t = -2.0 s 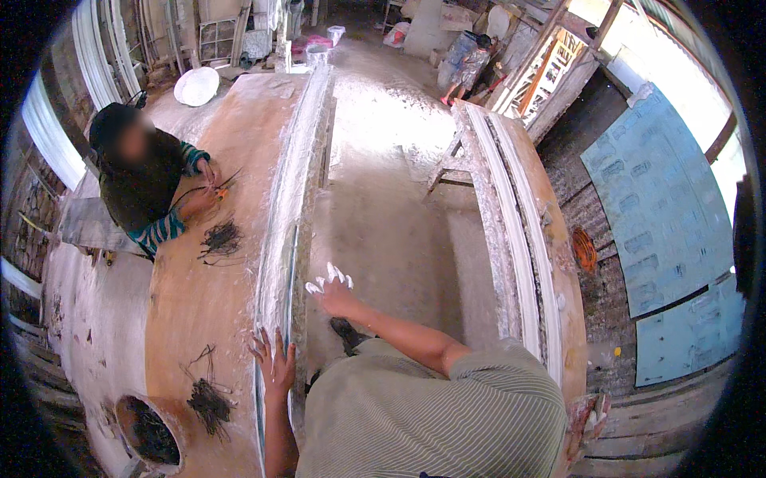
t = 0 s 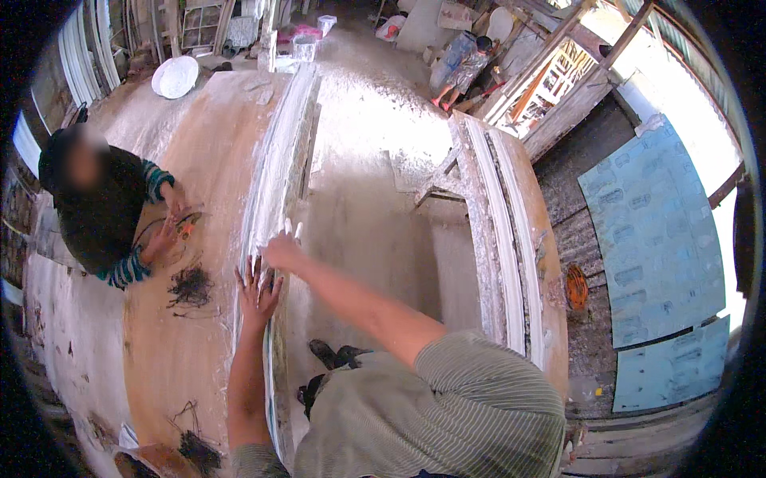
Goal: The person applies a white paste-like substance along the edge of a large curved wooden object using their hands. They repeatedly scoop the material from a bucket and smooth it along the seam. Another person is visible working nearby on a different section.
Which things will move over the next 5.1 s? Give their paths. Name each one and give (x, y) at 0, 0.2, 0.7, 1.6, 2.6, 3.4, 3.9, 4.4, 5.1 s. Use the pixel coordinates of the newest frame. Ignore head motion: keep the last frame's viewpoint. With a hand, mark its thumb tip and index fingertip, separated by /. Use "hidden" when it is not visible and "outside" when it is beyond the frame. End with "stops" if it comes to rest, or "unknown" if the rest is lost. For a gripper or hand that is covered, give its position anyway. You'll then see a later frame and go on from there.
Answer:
left hand: (280, 281)/(270, 264) (275, 283)/(263, 266) (280, 300)/(269, 285) (291, 205)/(281, 194) (288, 424)/(266, 411) (274, 391)/(248, 370) (284, 342)/(268, 323) (282, 457)/(258, 443) (268, 316)/(245, 295)
right hand: (262, 256)/(268, 254) (269, 227)/(274, 219) (270, 275)/(280, 258) (279, 182)/(287, 174) (266, 387)/(258, 359) (249, 319)/(252, 306) (261, 299)/(261, 280) (250, 380)/(249, 355) (249, 268)/(249, 256)

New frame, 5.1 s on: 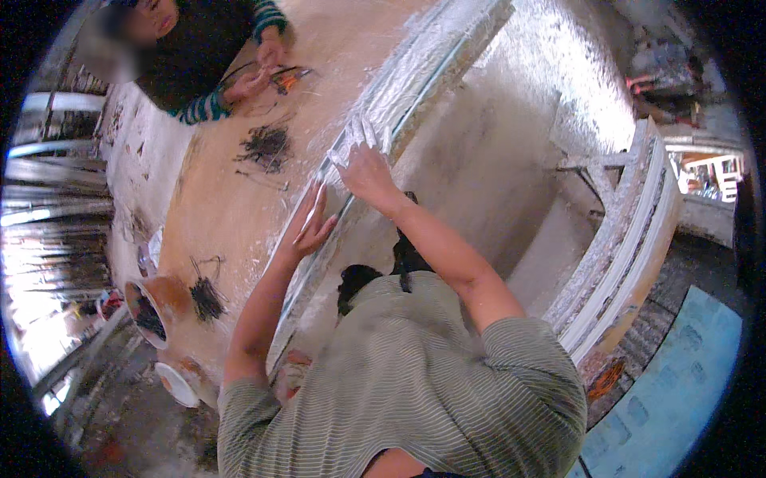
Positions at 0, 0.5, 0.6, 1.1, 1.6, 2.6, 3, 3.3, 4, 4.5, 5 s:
left hand: (335, 219)/(322, 184) (382, 173)/(374, 139) (363, 206)/(356, 174) (355, 194)/(344, 161) (444, 66)/(433, 40) (426, 123)/(415, 100) (397, 148)/(392, 128) (430, 98)/(429, 80) (499, 4)/outside (498, 15)/(491, 9) (509, 3)/outside
right hand: (342, 155)/(350, 141) (403, 90)/(411, 79) (380, 132)/(389, 120) (403, 68)/(409, 65) (453, 15)/(461, 15) (434, 77)/(446, 65) (427, 76)/(437, 77) (467, 17)/(468, 21) outside outside/(504, 3) outside

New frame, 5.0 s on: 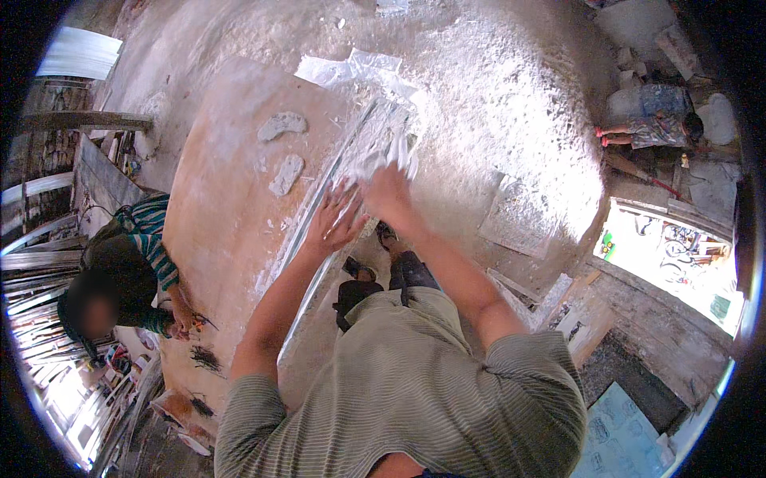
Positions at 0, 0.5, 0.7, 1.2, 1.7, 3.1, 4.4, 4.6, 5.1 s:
left hand: (366, 213)/(362, 189) (386, 192)/(381, 162) (344, 264)/(336, 235) (335, 254)/(323, 225) (380, 212)/(371, 180) (382, 189)/(380, 166) (399, 92)/(385, 79) (372, 86)/(345, 88) (360, 171)/(338, 179)
right hand: (363, 172)/(387, 164) (391, 117)/(414, 105) (353, 201)/(370, 176) (336, 186)/(353, 162) (376, 136)/(399, 122) (389, 109)/(397, 100) (419, 81)/(418, 76) (415, 96)/(413, 82) (426, 130)/(419, 119)

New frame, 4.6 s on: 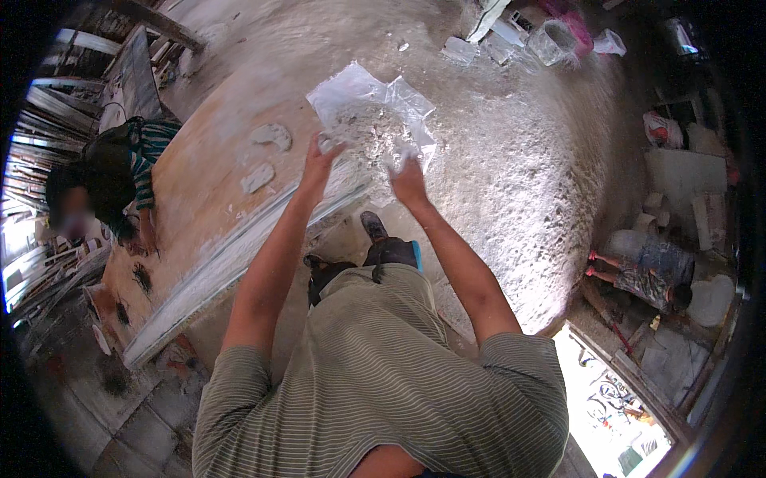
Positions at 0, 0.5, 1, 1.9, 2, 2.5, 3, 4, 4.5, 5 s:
left hand: (346, 143)/(330, 131) (306, 208)/(294, 202) (227, 260)/(226, 256) (289, 357)/(292, 352) (291, 351)/(294, 346) (318, 336)/(322, 330) (307, 338)/(309, 333) (333, 372)/(335, 368) (335, 362)/(340, 359) (249, 370)/(252, 368)
right hand: (389, 162)/(396, 148) (391, 193)/(391, 180) (294, 231)/(286, 222) (254, 269)/(241, 262) (279, 247)/(265, 245) (416, 163)/(404, 152) (402, 174)/(403, 153) (221, 284)/(209, 278) (184, 308)/(176, 301) (191, 318)/(184, 310)

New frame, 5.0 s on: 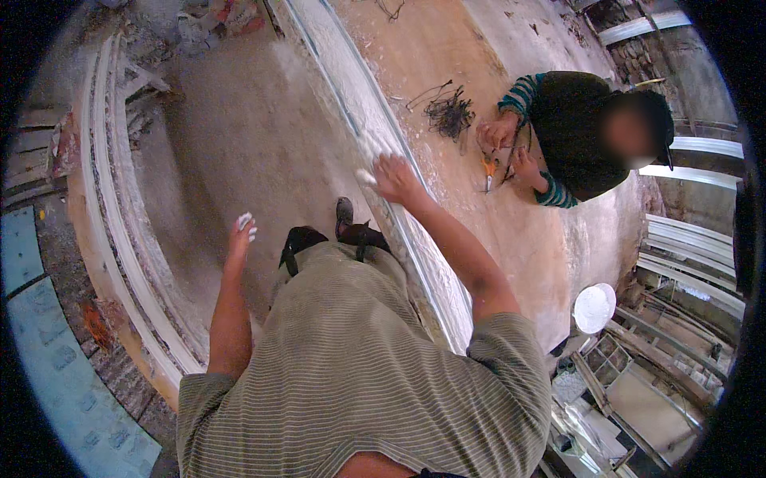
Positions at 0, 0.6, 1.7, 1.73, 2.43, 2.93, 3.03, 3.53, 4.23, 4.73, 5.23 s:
left hand: (252, 222)/(250, 217) (257, 254)/(258, 252) (367, 97)/(343, 99) (365, 89)/(340, 92) outside outside outside outside outside (361, 52)/(339, 52) (435, 187)/(405, 164)
right hand: (370, 184)/(378, 163) (384, 203)/(395, 182) (397, 248)/(405, 242) (392, 234)/(400, 226) (312, 39)/(319, 32) outside outside outside (297, 12)/(301, 2) unknown

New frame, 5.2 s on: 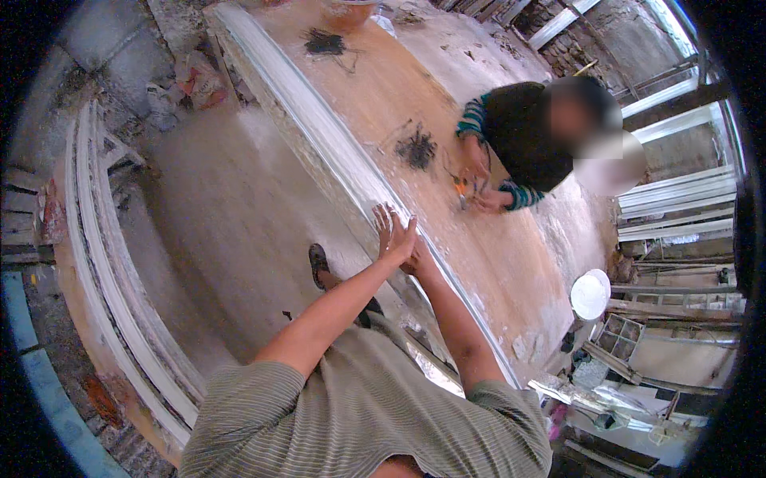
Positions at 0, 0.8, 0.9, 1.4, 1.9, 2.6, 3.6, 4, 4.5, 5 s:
left hand: (417, 218)/(386, 204) (498, 362)/(477, 348) (505, 375)/(486, 360) (520, 414)/(514, 398) (512, 395)/(501, 378) (442, 388)/(435, 368) (378, 257)/(370, 246) unknown

